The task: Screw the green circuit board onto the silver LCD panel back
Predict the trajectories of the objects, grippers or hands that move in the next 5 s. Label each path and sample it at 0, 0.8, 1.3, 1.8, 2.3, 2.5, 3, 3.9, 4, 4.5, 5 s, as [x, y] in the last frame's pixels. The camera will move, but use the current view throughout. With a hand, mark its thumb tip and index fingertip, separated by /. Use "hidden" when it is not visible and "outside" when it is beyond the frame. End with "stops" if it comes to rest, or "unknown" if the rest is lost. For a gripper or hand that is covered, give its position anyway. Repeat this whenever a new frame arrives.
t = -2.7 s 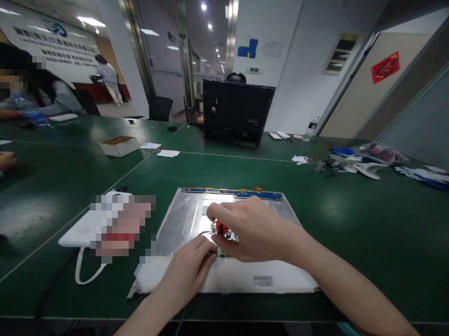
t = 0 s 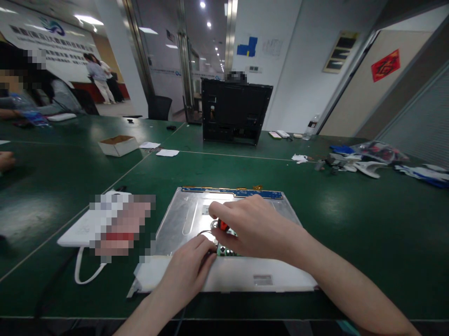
orange and black screwdriver: [223, 225] [222, 227] [222, 228] [224, 228] [217, 233] [220, 231] [222, 232] [222, 232] [222, 232] [222, 229] [223, 228]
right hand: [219, 228]/[219, 223] [221, 229]/[217, 225] [216, 230]/[218, 228] [214, 239]/[219, 227] [211, 246]/[215, 233] [221, 238]/[216, 231] [222, 236]/[219, 231] [222, 238]/[217, 232] [222, 240]/[218, 233] [221, 234]/[217, 230] [216, 236]/[220, 229]

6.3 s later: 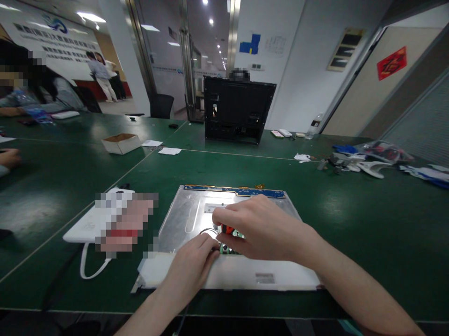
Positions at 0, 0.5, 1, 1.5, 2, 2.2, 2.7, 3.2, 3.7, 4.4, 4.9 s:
orange and black screwdriver: [227, 230] [227, 230] [227, 229] [227, 229] [227, 228] [228, 227] [232, 222] [237, 214] [266, 193] [265, 194] [268, 192]
left hand: [214, 251]/[219, 251] [215, 250]/[219, 250] [213, 250]/[218, 250] [215, 251]/[220, 250] [215, 250]/[220, 251] [215, 251]/[219, 252] [215, 253]/[219, 253] [215, 256]/[218, 253] [212, 235]/[211, 234] [222, 205]/[225, 206] [226, 203]/[224, 205]
right hand: [223, 236]/[224, 232] [223, 236]/[224, 231] [222, 237]/[225, 230] [224, 234]/[224, 230] [225, 232]/[223, 228] [225, 231]/[223, 227] [226, 229]/[228, 222] [230, 221]/[232, 212] [267, 189]/[279, 189] [273, 193]/[271, 198] [276, 192]/[275, 197]

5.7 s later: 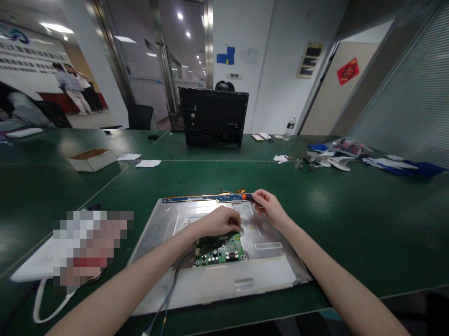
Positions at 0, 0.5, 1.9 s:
orange and black screwdriver: [246, 196] [249, 195] [250, 186]
right hand: [253, 195]/[255, 199] [256, 193]/[258, 197] [255, 192]/[259, 188]

